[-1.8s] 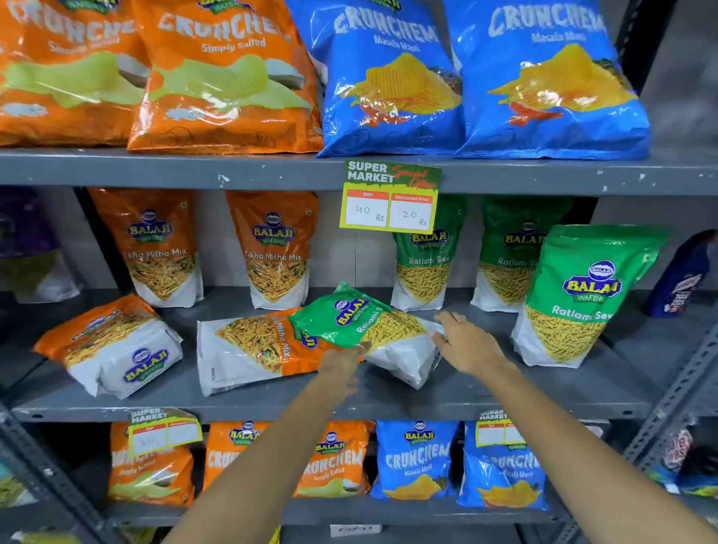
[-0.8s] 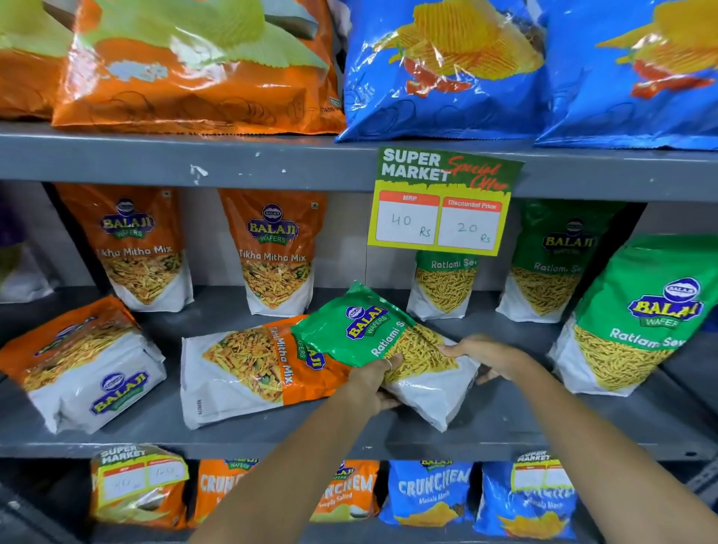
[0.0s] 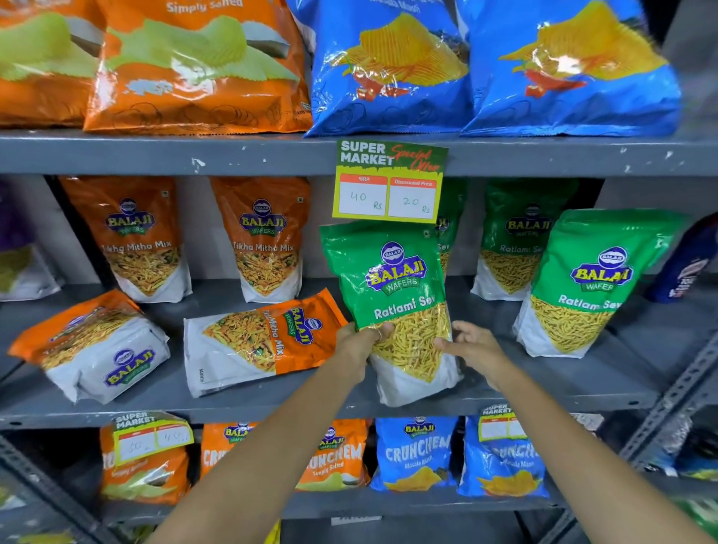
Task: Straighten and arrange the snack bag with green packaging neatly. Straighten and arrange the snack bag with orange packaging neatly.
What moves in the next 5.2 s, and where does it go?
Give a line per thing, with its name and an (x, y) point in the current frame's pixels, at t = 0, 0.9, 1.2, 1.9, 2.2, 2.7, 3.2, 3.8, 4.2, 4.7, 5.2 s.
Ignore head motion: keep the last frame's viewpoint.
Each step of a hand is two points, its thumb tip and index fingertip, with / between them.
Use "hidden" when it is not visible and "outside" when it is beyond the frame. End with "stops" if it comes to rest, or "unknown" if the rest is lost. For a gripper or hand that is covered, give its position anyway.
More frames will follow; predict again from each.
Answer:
green Balaji Ratlami Sev bag: (397, 308) (453, 283) stops
orange Balaji Tikha Mitha bag: (265, 342) (265, 342) (265, 342) (275, 339) (275, 342) (265, 336) (278, 293) (257, 282) (252, 290) (241, 285) (241, 285)
orange Balaji Tikha Mitha bag: (92, 345) (92, 345) (92, 345) (92, 345) (92, 345) (92, 345) (92, 345) (92, 345) (92, 345) (92, 345) (112, 346)
left hand: (392, 328)/(381, 323) (433, 308)/(424, 292) (416, 305)/(403, 285) (250, 311)/(255, 300) (221, 309)/(222, 294) (230, 329)/(211, 331) (226, 322)/(225, 324) (220, 327)/(209, 330) (224, 345)/(219, 330) (98, 350)/(92, 334) (86, 350)/(75, 363)
right hand: (434, 342)/(441, 336) (466, 326)/(469, 318) (466, 329)/(485, 313) (327, 361)/(339, 363) (271, 352)/(291, 355) (248, 350)/(276, 343) (274, 329)/(286, 309) (268, 315)/(275, 289) (280, 318)/(284, 293) (230, 307)/(229, 293) (143, 312)/(155, 309)

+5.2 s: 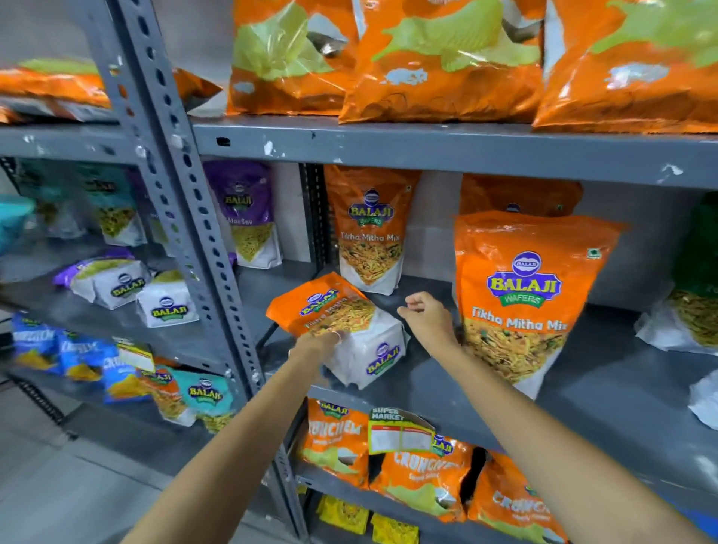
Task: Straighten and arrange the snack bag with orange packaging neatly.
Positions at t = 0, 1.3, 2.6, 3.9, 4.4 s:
orange Balaji Tikha Mitha bag: (340, 328) (342, 280) (345, 284) (327, 281) (327, 281)
left hand: (344, 334)/(326, 341) (340, 343)/(307, 315) (303, 290)/(317, 300) (446, 368)/(448, 356) (452, 356)/(461, 352)
right hand: (400, 308)/(405, 306) (372, 338)/(379, 327) (357, 359)/(369, 333) (505, 375)/(543, 362) (498, 372)/(534, 354)

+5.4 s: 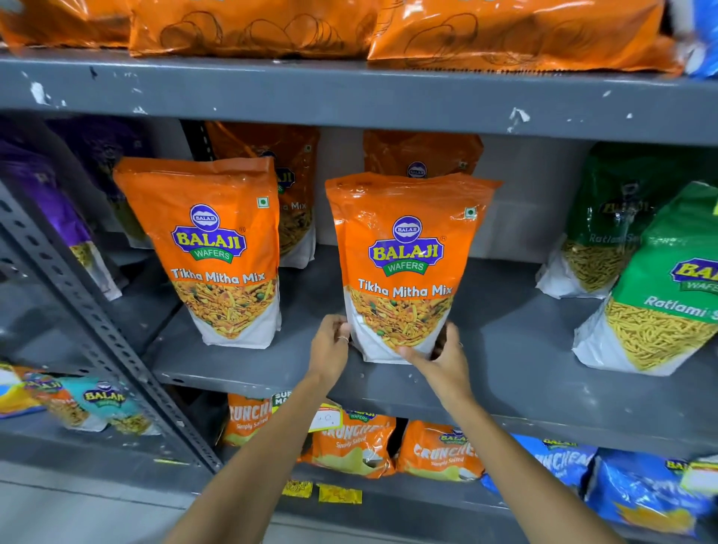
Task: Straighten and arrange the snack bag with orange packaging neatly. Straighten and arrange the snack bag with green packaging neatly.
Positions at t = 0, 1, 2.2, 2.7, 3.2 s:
green Balaji Ratlami Sev bag: (668, 292) (668, 292) (671, 297) (687, 295) (687, 295)
left hand: (346, 324)/(346, 323) (539, 356)/(530, 345) (611, 367)/(589, 345) (688, 383)/(681, 372) outside
right hand: (401, 346)/(431, 319) (654, 364)/(659, 372) (673, 368)/(674, 369) outside outside

